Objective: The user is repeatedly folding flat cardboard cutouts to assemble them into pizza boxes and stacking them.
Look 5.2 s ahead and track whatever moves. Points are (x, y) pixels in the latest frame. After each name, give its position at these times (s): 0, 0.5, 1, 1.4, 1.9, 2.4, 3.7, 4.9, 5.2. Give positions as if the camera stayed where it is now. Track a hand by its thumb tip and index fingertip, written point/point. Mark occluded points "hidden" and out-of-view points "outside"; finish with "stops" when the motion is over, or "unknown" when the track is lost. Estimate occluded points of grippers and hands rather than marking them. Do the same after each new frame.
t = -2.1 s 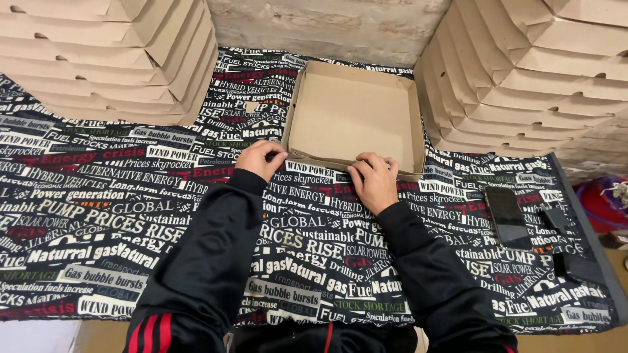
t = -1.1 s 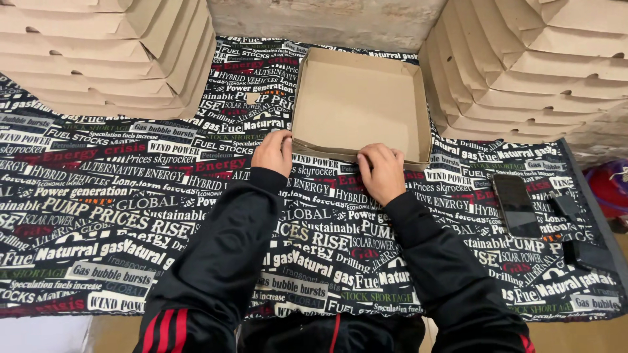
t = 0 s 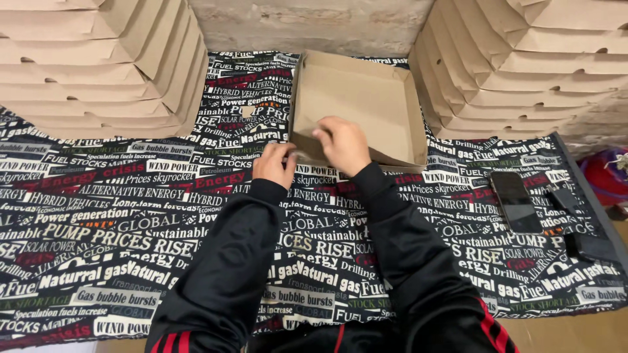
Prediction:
brown cardboard pizza box lid: (355, 108) (358, 85) (374, 76) (402, 76) (375, 88) (354, 107) (354, 107) (346, 112) (346, 112)
brown cardboard pizza box base: (357, 123) (342, 131) (326, 126) (324, 126) (366, 153) (354, 120) (355, 120) (346, 124) (345, 122)
left hand: (295, 155)/(292, 150) (301, 160)/(294, 160) (301, 161)/(294, 161) (302, 161)/(294, 162) (303, 160)/(293, 152) (301, 159)/(291, 142) (298, 156)/(285, 135) (292, 154)/(287, 143) (293, 154)/(282, 136)
right hand: (317, 135)/(318, 134) (340, 112)/(340, 115) (411, 79)/(406, 81) (476, 73)/(500, 62) (440, 89)/(456, 89) (413, 141)/(423, 145) (407, 151)/(425, 131) (398, 157)/(406, 150) (385, 165)/(398, 149)

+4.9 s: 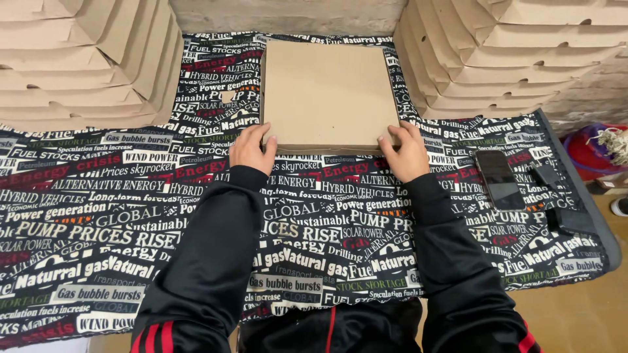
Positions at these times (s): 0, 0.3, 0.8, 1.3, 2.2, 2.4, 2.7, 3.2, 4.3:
brown cardboard pizza box lid: (328, 94) (327, 94) (301, 92) (269, 77) outside outside outside outside hidden
brown cardboard pizza box base: (328, 106) (327, 104) (300, 105) (267, 93) hidden hidden hidden hidden hidden
left hand: (274, 139)/(269, 127) (275, 139)/(262, 120) (275, 132)/(246, 128) (276, 128)/(242, 125) outside outside outside outside outside
right hand: (382, 139)/(390, 132) (369, 147)/(382, 130) (352, 154)/(357, 130) (317, 186)/(338, 149) (322, 190)/(329, 157) (320, 190)/(327, 159) (320, 188)/(326, 159) (318, 186)/(322, 160) (399, 133)/(402, 119)

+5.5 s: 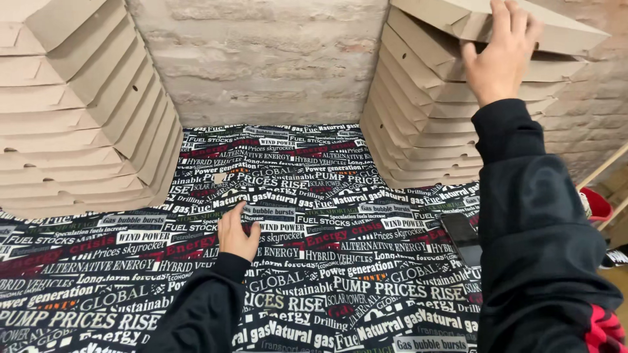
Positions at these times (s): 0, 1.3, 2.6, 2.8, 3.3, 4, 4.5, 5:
brown notched cardboard pizza box lid: (500, 20) (290, 196) (365, 135) (378, 137) (345, 173) (307, 185) (310, 187) (313, 205)
brown cardboard pizza box base: hidden hidden (289, 184) (280, 184) (265, 184) (306, 180) (311, 180) (311, 178)
left hand: (257, 226)/(244, 204) (219, 217)/(221, 210) (252, 230)/(243, 236) (239, 228)/(230, 232) (229, 234)/(219, 235) (267, 224)/(263, 219) (260, 222)/(253, 200) (260, 224)/(252, 204)
right hand: (467, 47)/(493, 4) (257, 266)/(258, 233) (380, 190)/(389, 181) (389, 191)/(394, 186) (328, 220)/(322, 224) (332, 220)/(341, 218) (329, 227)/(332, 228) (336, 219)/(341, 219)

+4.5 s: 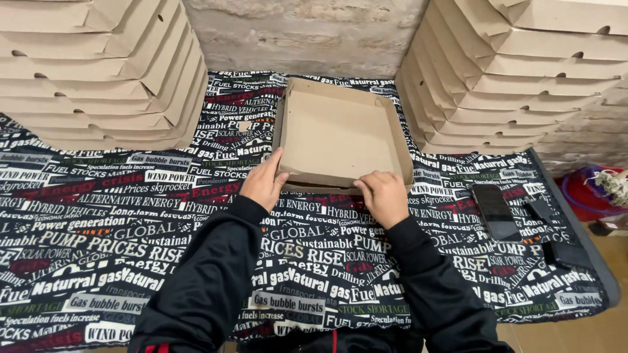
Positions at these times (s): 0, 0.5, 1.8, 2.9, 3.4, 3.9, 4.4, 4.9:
brown notched cardboard pizza box lid: (342, 142) (342, 162) (344, 145) (342, 144) (342, 145) (328, 160) (316, 142) (328, 139)
brown cardboard pizza box base: (343, 135) (345, 132) (343, 139) (342, 140) (342, 140) (328, 155) (316, 137) (328, 135)
left hand: (286, 174)/(281, 151) (287, 176)/(279, 156) (288, 184)/(278, 159) (283, 177)/(273, 157) (284, 178)/(277, 156) (244, 167)/(254, 152) (303, 184)/(299, 182) (261, 172)/(249, 159)
right hand: (356, 186)/(360, 188) (367, 178)/(372, 178) (343, 197)/(343, 191) (340, 199)/(340, 193) (338, 198)/(337, 193) (337, 207)/(337, 210) (354, 190)/(357, 180) (354, 190)/(354, 188)

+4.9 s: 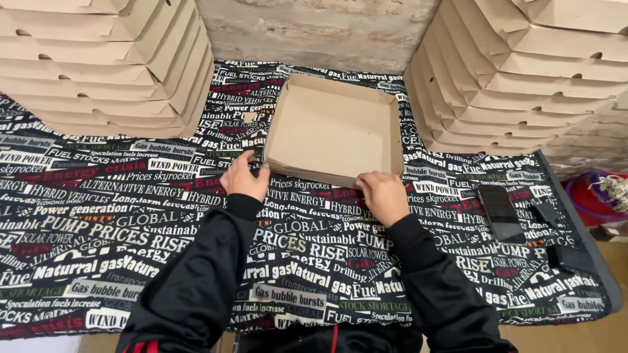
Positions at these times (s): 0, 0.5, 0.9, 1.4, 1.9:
right hand: (359, 187)/(359, 185) (347, 192)/(346, 183) (344, 196)/(344, 181) (337, 196)/(335, 183) (335, 198)/(333, 182)

